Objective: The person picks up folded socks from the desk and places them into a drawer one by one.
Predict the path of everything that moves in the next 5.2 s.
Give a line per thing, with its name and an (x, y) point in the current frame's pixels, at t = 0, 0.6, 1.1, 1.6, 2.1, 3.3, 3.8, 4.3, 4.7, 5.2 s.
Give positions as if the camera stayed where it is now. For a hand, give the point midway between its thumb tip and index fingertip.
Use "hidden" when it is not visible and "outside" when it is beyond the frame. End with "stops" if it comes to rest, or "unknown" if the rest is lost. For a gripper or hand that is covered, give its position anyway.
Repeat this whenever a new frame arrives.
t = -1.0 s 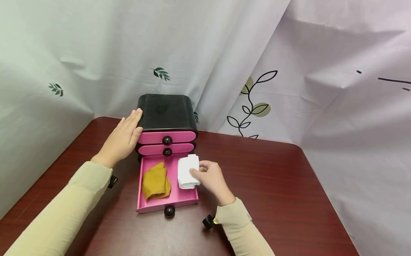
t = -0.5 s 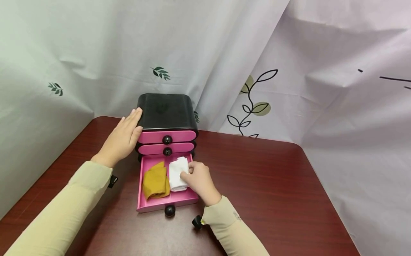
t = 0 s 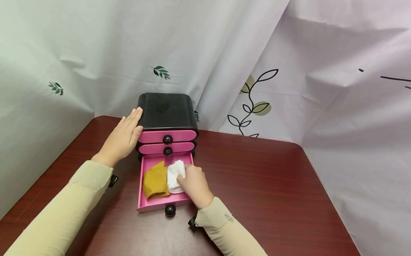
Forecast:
folded white sock: (176, 176) (179, 178) (178, 160) stops
pink drawer with black knob: (168, 184) (168, 184) (168, 184) (168, 184) (168, 184) (167, 170) (167, 168) (166, 168) (166, 168) hidden
right hand: (178, 177) (182, 178) (179, 179) (171, 211) (166, 218) (162, 193) (161, 188) stops

